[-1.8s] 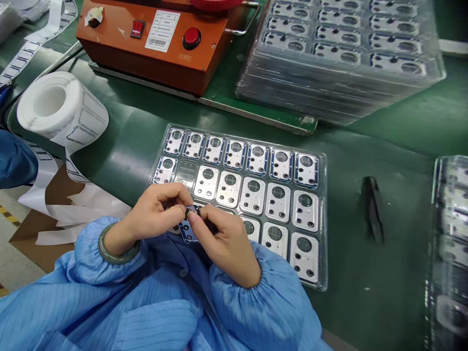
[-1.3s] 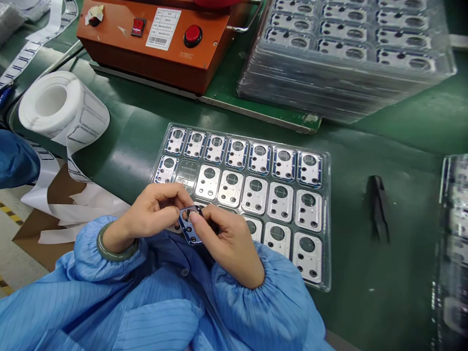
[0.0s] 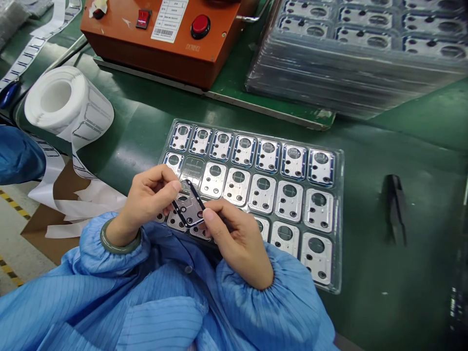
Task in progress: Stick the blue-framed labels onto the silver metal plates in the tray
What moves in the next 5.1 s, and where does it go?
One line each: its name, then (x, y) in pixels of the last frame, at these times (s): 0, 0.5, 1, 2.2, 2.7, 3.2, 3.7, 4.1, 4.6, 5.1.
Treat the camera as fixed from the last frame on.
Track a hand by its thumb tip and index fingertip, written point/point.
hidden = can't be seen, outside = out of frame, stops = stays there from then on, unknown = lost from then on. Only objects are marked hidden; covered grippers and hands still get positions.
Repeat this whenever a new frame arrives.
silver metal plate with blue frame: (189, 204) (191, 200) (189, 175) (191, 171) stops
white label roll with trailing strip: (69, 105) (69, 105) (69, 105) (69, 105) (74, 111) (87, 110) (83, 111) (81, 111) (65, 112) (66, 110)
blue-framed label: hidden hidden hidden hidden hidden hidden hidden (90, 216) (38, 215) outside
left hand: (183, 181)/(173, 192) (185, 181)/(177, 189) (191, 160)/(189, 160) (83, 182)/(78, 179) (116, 185)/(114, 183) (122, 191)/(126, 188) (99, 210)/(98, 209) (84, 211)/(85, 216) (16, 209)/(20, 213) outside
right hand: (204, 211)/(199, 219) (203, 219)/(200, 220) (210, 207)/(202, 204) (204, 206)/(201, 202) (199, 203)/(199, 198) (198, 200)/(200, 194) (198, 201)/(202, 193) (197, 203)/(201, 195) (195, 202)/(200, 197) (196, 205)/(198, 200)

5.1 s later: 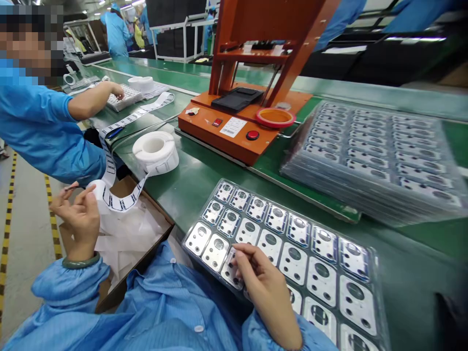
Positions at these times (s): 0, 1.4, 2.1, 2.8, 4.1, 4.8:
blue-framed label: (77, 190) (256, 241) (266, 244) (260, 242) (248, 237) (250, 236)
left hand: (98, 196)/(71, 192) (233, 241)/(248, 229) (238, 229)/(241, 215) (248, 243)/(242, 244) (239, 235)/(238, 239) (239, 235)/(238, 238)
right hand: (235, 250)/(232, 249) (275, 261)/(271, 263) (275, 262)/(272, 268) (268, 260)/(265, 268) (257, 247)/(252, 252) (256, 247)/(252, 251)

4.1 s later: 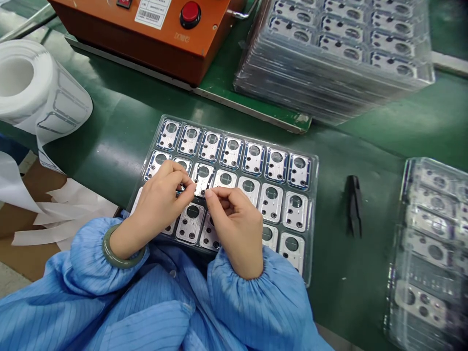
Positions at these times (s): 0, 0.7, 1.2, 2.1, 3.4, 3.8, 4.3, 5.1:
silver metal plate: (202, 179) (202, 179) (202, 179) (202, 179) (212, 180) (227, 180) (217, 181) (203, 190)
blue-framed label: (200, 182) (202, 181) (203, 180) (203, 180) (212, 181) (227, 181) (217, 181) (203, 190)
left hand: (191, 184)/(191, 189) (190, 184)/(190, 187) (190, 182)/(190, 187) (189, 185)/(191, 187) (192, 187)/(197, 184) (194, 185)/(201, 168) (203, 193)/(200, 192) (192, 190)/(192, 195)
right hand: (210, 192)/(206, 197) (209, 192)/(205, 197) (209, 192)/(204, 197) (210, 194)/(206, 195) (217, 197)/(216, 194) (226, 202)/(227, 199) (218, 202)/(217, 199) (208, 208)/(207, 208)

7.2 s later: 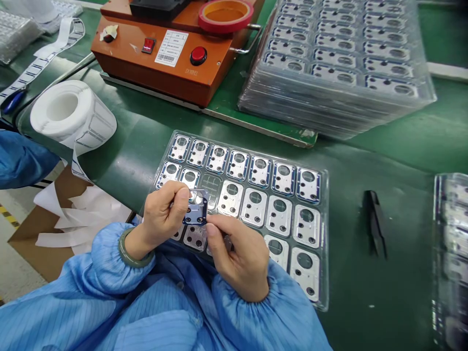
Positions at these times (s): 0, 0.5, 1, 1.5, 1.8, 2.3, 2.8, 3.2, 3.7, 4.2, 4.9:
silver metal plate: (195, 208) (198, 209) (196, 211) (199, 225) (200, 228) (200, 243) (202, 244) (201, 246) (203, 245) (199, 216) (201, 210)
left hand: (185, 192)/(189, 199) (191, 190)/(194, 198) (190, 190)/(194, 200) (197, 203)/(200, 214) (200, 204)/(200, 217) (209, 226)/(201, 229) (205, 226)/(201, 230) (200, 226)/(193, 230) (201, 225)/(197, 230) (193, 195)/(191, 202) (188, 191)/(188, 196)
right hand: (211, 225)/(203, 221) (215, 231)/(208, 217) (209, 221)/(205, 228) (212, 222)/(212, 236) (217, 221)/(213, 232) (209, 230)/(210, 245) (212, 229)/(210, 244) (208, 230)/(208, 244) (210, 228)/(210, 244) (213, 223)/(208, 234) (216, 225)/(210, 228)

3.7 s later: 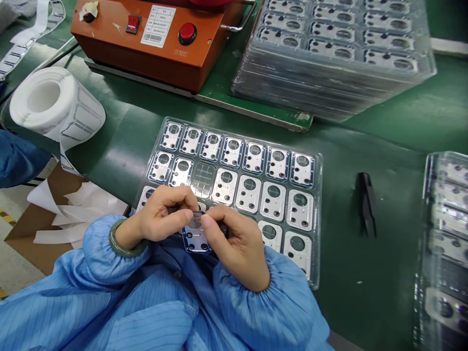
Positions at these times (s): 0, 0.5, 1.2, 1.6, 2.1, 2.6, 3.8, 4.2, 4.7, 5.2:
silver metal plate: (196, 232) (192, 204) (194, 198) (201, 208) (210, 215) (211, 217) (194, 195) (210, 177) (212, 173) (212, 173)
left hand: (194, 213)/(191, 219) (185, 184)/(184, 191) (180, 179)/(180, 185) (189, 197)/(189, 202) (195, 210)/(189, 214) (192, 214)/(191, 216) (195, 175)/(196, 178) (211, 174)/(211, 158) (209, 207)/(216, 189) (199, 199)/(209, 186)
right hand: (204, 216)/(204, 231) (206, 210)/(202, 222) (210, 212)/(204, 216) (214, 207)/(209, 210) (220, 204)/(217, 206) (219, 204)/(217, 206) (207, 202)/(206, 209) (218, 198)/(215, 208) stops

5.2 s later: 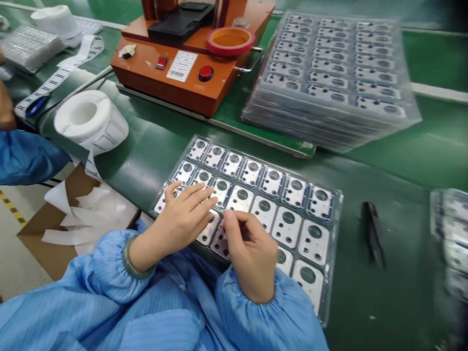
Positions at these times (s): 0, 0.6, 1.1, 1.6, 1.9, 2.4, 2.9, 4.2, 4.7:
blue-framed label: hidden hidden hidden (99, 200) (77, 201) (5, 215) outside (251, 212) (250, 209)
left hand: (208, 213)/(219, 201) (110, 195)/(104, 190) (115, 204)/(114, 206) (96, 202)/(94, 206) (69, 204)/(64, 208) outside outside (229, 212)/(233, 177) (232, 212)/(233, 208)
right hand: (227, 213)/(223, 219) (222, 212)/(224, 216) (220, 210)/(224, 213) (220, 211)/(223, 213) (221, 212)/(225, 213) (220, 213)/(223, 215) (220, 215)/(219, 219) (261, 227)/(256, 233) (257, 229)/(253, 234)

